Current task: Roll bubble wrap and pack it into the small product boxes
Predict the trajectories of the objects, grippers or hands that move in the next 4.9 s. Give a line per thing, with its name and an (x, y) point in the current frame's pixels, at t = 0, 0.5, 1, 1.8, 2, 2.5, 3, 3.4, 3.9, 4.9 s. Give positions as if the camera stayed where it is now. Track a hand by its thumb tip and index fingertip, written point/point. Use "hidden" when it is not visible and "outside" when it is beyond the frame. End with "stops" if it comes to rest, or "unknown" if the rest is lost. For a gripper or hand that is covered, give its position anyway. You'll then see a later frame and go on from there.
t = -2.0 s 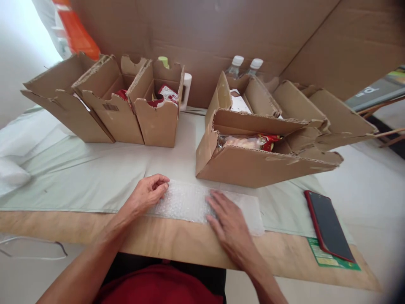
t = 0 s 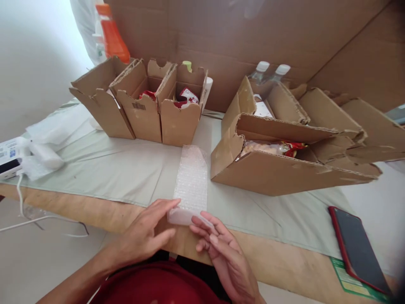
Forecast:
bubble wrap strip: (190, 187) (191, 189) (188, 194) (189, 194) (186, 204) (184, 197) (195, 225) (385, 198) (292, 179) (249, 198)
cardboard box with clear and red snack bag: (282, 160) (282, 160) (282, 160) (282, 160) (282, 160) (282, 160) (282, 160) (282, 160) (286, 167) (221, 184)
left hand: (168, 225)/(179, 202) (173, 203)/(180, 185) (172, 213)/(182, 205) (175, 202)/(181, 192) (172, 217)/(182, 205) (167, 201)/(166, 185) (190, 223)/(183, 196) (245, 174)/(271, 145) (243, 175)/(262, 175) (179, 195)/(170, 171)
right hand: (211, 231)/(202, 214) (206, 229)/(197, 215) (203, 217)/(196, 208) (199, 219)/(192, 208) (198, 219)/(190, 210) (198, 205)/(189, 196) (206, 243)/(200, 219) (404, 219)/(401, 194) (315, 173)/(301, 179) (256, 228)/(260, 212)

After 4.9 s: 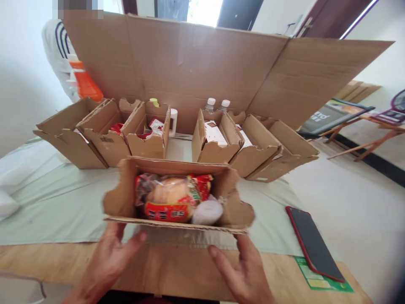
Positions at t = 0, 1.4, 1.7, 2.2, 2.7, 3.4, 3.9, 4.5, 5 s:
cardboard box with clear and red snack bag: (177, 203) (197, 176) (186, 155) (184, 129) stops
cardboard box with maroon and white pouch: (149, 133) (149, 133) (149, 133) (149, 133) (149, 133) (153, 138) (189, 210) (207, 181) (230, 170)
left hand: (144, 220)/(137, 196) (172, 190)/(172, 173) (169, 189)/(168, 172) (161, 189)/(162, 173) (163, 189)/(162, 173) (140, 175)/(138, 165) (109, 218)/(106, 189) (161, 208)/(162, 184) (162, 211)/(164, 189)
right hand: (213, 239)/(217, 223) (203, 213)/(206, 212) (192, 183)/(196, 189) (170, 182)/(168, 171) (177, 179)/(176, 169) (153, 144)/(149, 143) (233, 218)/(231, 203) (217, 205)/(222, 200) (225, 216)/(226, 207)

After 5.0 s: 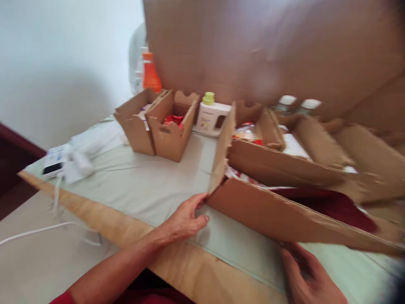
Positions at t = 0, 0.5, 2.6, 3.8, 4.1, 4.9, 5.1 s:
bubble wrap strip: (80, 165) (80, 165) (191, 266) (232, 249) (232, 249) (220, 244) (214, 244)
cardboard box with maroon and white pouch: (294, 194) (256, 182) (256, 182) (267, 189) (279, 192) stops
left hand: (205, 218)/(208, 195) (151, 213)/(162, 203) unknown
right hand: (283, 253)/(284, 242) (168, 215)/(159, 207) (267, 278)/(254, 262) (281, 222)/(283, 221) (308, 244)/(312, 231) (293, 274)/(288, 254) (269, 258)/(268, 255)

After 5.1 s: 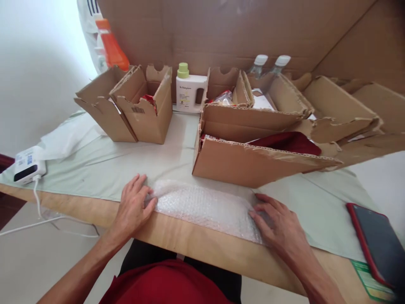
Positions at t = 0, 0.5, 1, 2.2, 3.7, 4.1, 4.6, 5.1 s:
bubble wrap strip: (204, 209) (185, 216) (180, 215) (172, 192) (176, 186) (181, 218) (226, 237) (305, 152)
left hand: (151, 197)/(151, 194) (157, 159)/(162, 142) (152, 241)/(173, 221) (163, 215)/(169, 208) (154, 204)/(155, 190) (180, 223)/(187, 207) (211, 167)/(224, 143) (207, 164)/(224, 163)
right hand: (252, 209)/(252, 208) (209, 258)/(211, 225) (196, 252)/(197, 222) (190, 213)/(182, 207) (186, 198)/(180, 190) (193, 223)/(196, 195) (238, 238)/(231, 223) (304, 155)/(281, 154)

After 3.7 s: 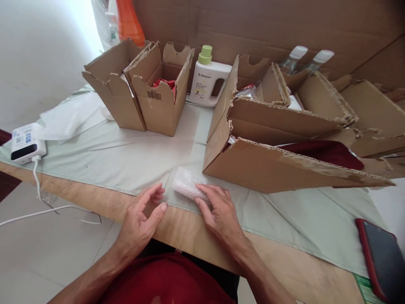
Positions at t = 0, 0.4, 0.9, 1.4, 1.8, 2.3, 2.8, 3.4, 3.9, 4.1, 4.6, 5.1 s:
bubble wrap strip: (189, 184) (192, 220) (234, 244) (342, 178) (252, 164) (195, 91) stops
cardboard box with maroon and white pouch: (285, 154) (285, 154) (285, 154) (283, 159) (285, 154) (295, 151) (281, 165) (286, 196) (217, 156) (219, 154) (220, 138) (212, 117)
left hand: (165, 202)/(165, 186) (194, 226)/(200, 208) (242, 172)/(269, 147) (235, 168)/(258, 170) (232, 171)/(252, 174) (224, 170)/(239, 140) (230, 186)/(223, 155) (202, 193)/(198, 159) (177, 151)/(166, 127) (185, 165)/(174, 142) (186, 140)/(187, 123) (176, 139)/(178, 133)
right hand: (198, 198)/(193, 189) (207, 227)/(210, 196) (255, 248)/(248, 231) (362, 173)/(330, 167) (282, 163)/(251, 152) outside/(402, 170) (305, 202)/(297, 197) (293, 233)/(298, 219) (237, 215)/(251, 192) (239, 192)/(248, 173) (217, 179)/(222, 180) (209, 154)/(214, 163)

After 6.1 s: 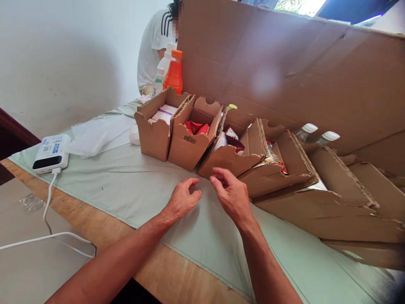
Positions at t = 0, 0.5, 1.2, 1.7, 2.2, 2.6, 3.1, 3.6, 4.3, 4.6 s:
bubble wrap strip: (135, 138) (135, 138) (135, 138) (135, 138) (135, 138) (127, 127) (90, 197) (214, 281) (242, 271) (238, 269)
barcoded cardboard box with red packets: (195, 133) (190, 144) (224, 246) (271, 212) (258, 198) stops
left hand: (199, 192)/(202, 182) (158, 171)/(152, 158) (167, 249)/(164, 232) (225, 221)/(222, 191) (163, 230)/(174, 215) (167, 236)/(174, 225) (153, 222)/(149, 196) (166, 235)/(158, 221) (202, 244)/(192, 226) (198, 231)/(195, 217)
right hand: (213, 177)/(210, 167) (199, 163)/(192, 163) outside/(266, 276) (283, 253)/(280, 244) (205, 242)/(197, 235) (129, 141)/(128, 142) (135, 166)/(138, 172) (256, 287)/(258, 293) outside/(290, 282) (298, 295)/(287, 274)

